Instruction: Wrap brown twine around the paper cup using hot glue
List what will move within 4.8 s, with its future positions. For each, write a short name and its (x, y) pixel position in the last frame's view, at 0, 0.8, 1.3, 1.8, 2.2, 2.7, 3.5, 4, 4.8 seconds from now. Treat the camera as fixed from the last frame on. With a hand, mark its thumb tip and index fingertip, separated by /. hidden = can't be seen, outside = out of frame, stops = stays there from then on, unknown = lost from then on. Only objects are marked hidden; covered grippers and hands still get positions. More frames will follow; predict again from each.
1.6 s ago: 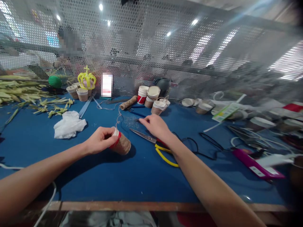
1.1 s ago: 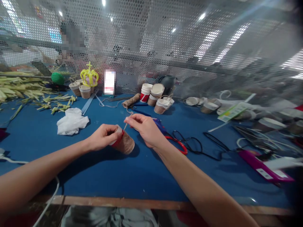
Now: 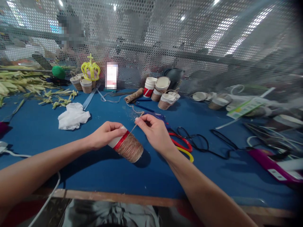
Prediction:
twine-wrapped paper cup: (128, 146) (129, 146) (129, 147) (129, 145) (124, 131) (127, 125) (127, 125) (123, 127) (128, 139)
brown twine strand: (136, 124) (133, 125) (133, 122) (132, 121) (125, 109) stops
left hand: (128, 130)/(124, 137) (127, 133)/(124, 140) (126, 135)/(124, 142) (127, 131)/(124, 138) (121, 117)/(118, 125) (122, 127)/(123, 123) (122, 128)/(126, 124) (122, 118)/(127, 121) (130, 129)/(123, 140)
right hand: (135, 118)/(136, 123) (132, 123)/(133, 128) (129, 125)/(132, 132) (129, 124)/(131, 133) (127, 127)/(124, 125) (128, 124)/(129, 120) (128, 125)/(130, 121) (123, 136)/(125, 116) (137, 109)/(124, 117)

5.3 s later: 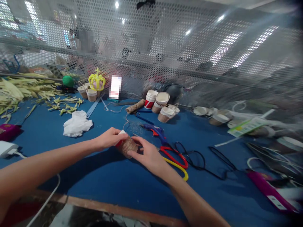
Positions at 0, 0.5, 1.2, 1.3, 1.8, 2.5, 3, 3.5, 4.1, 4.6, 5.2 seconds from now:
twine-wrapped paper cup: (127, 146) (124, 143) (122, 140) (121, 139) (118, 135) (116, 133) (114, 135) (115, 131) (114, 131) (115, 130) (116, 127)
blue hot glue gun: (158, 132) (157, 129) (162, 120) (164, 120) (143, 134) (135, 143) (138, 138) (138, 143) (134, 145) (133, 142) (136, 129)
left hand: (129, 136)/(128, 144) (123, 138)/(122, 143) (120, 131)/(121, 139) (120, 130)/(121, 139) (117, 127)/(119, 134) (115, 125)/(118, 133) (115, 126)/(117, 133) (114, 124)/(115, 134) (114, 124)/(113, 134) (114, 124)/(116, 131) (116, 117)/(118, 125)
right hand: (128, 152)/(130, 138) (156, 131)/(158, 130) (156, 129)/(158, 129) (152, 125)/(152, 129) (135, 139)/(136, 144) (130, 148)/(131, 148) (132, 141)/(136, 145) (131, 146)/(133, 149) (130, 149)/(133, 150) (130, 144)/(131, 145) (130, 132)/(133, 136)

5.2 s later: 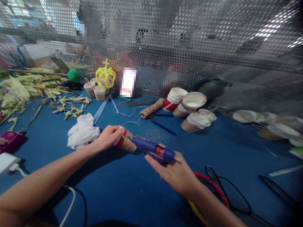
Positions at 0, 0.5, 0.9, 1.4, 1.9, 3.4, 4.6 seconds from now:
blue hot glue gun: (153, 150) (152, 154) (152, 156) (151, 158) (152, 157) (154, 154) (157, 150)
left hand: (127, 129)/(129, 137) (127, 130)/(131, 139) (128, 130)/(132, 140) (127, 130)/(130, 141) (128, 130)/(130, 142) (126, 133)/(126, 143) (125, 137)/(122, 148)
right hand: (146, 155)/(149, 160) (146, 158)/(149, 161) (146, 159)/(150, 163) (147, 162)/(151, 166) (147, 162)/(152, 166) (149, 158)/(153, 163) (150, 157)/(149, 161)

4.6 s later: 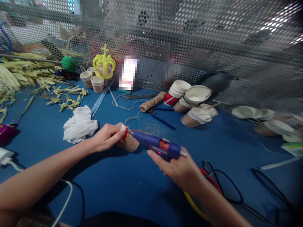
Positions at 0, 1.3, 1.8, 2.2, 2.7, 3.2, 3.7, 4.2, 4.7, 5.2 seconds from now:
twine-wrapped paper cup: (128, 139) (127, 139) (127, 137) (127, 136) (126, 138) (128, 139) (128, 140) (126, 129) (127, 134) (136, 152)
blue hot glue gun: (157, 145) (158, 146) (153, 153) (148, 157) (153, 149) (155, 145) (159, 139) (170, 127) stops
brown twine strand: (132, 117) (132, 117) (132, 117) (132, 117) (132, 117) (132, 117) (132, 117) (132, 117) (132, 117) (136, 126)
left hand: (125, 131)/(120, 142) (124, 132)/(119, 143) (126, 128)/(131, 137) (126, 126)/(131, 135) (126, 127)/(131, 136) (125, 131)/(118, 142) (124, 133)/(116, 142) (120, 120)/(118, 131) (125, 126)/(116, 137) (129, 150)/(120, 162)
right hand: (150, 152)/(148, 156) (151, 155)/(148, 156) (147, 157)/(151, 161) (145, 160)/(149, 165) (147, 154)/(154, 159) (148, 148)/(153, 153) (150, 146)/(155, 154) (165, 129)/(168, 132) (166, 126)/(168, 131) (137, 129)/(126, 132)

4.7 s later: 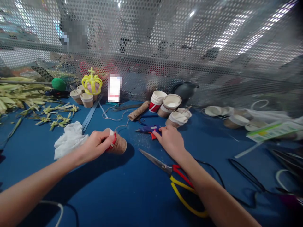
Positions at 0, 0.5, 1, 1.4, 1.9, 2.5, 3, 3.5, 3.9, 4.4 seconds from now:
twine-wrapped paper cup: (117, 143) (125, 158) (121, 160) (122, 162) (124, 163) (125, 165) (124, 165) (124, 166) (123, 166) (120, 147)
brown twine strand: (122, 126) (124, 135) (128, 142) (127, 142) (127, 139) (127, 137) (126, 137) (125, 137) (124, 137) (121, 128)
left hand: (114, 136)/(107, 147) (118, 157)/(111, 170) (119, 143)/(118, 155) (120, 144)/(119, 158) (119, 146)/(116, 161) (118, 152)/(110, 167) (118, 153)/(109, 168) (118, 154)/(109, 169) (118, 154)/(109, 169) (112, 140)/(114, 151)
right hand: (152, 131)/(154, 136) (124, 137)/(115, 141) (128, 137)/(127, 140) (128, 137)/(127, 140) (126, 139)/(126, 143) (124, 142)/(125, 148) (123, 143)/(125, 148) (122, 144)/(122, 149) (122, 145)/(122, 150) (126, 140)/(121, 142)

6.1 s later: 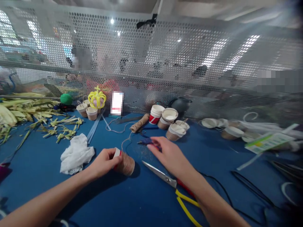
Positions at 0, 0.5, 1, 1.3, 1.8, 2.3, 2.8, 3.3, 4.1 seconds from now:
blue hot glue gun: (149, 142) (154, 143) (156, 150) (148, 163) (144, 169) (144, 167) (146, 164) stops
right hand: (148, 146)/(148, 140) (158, 150)/(158, 147) (148, 157)/(148, 163) (144, 170)/(149, 176) (142, 173)/(148, 178) (143, 173)/(149, 178) (144, 170)/(150, 175) (145, 169)/(147, 174) (145, 167)/(144, 174)

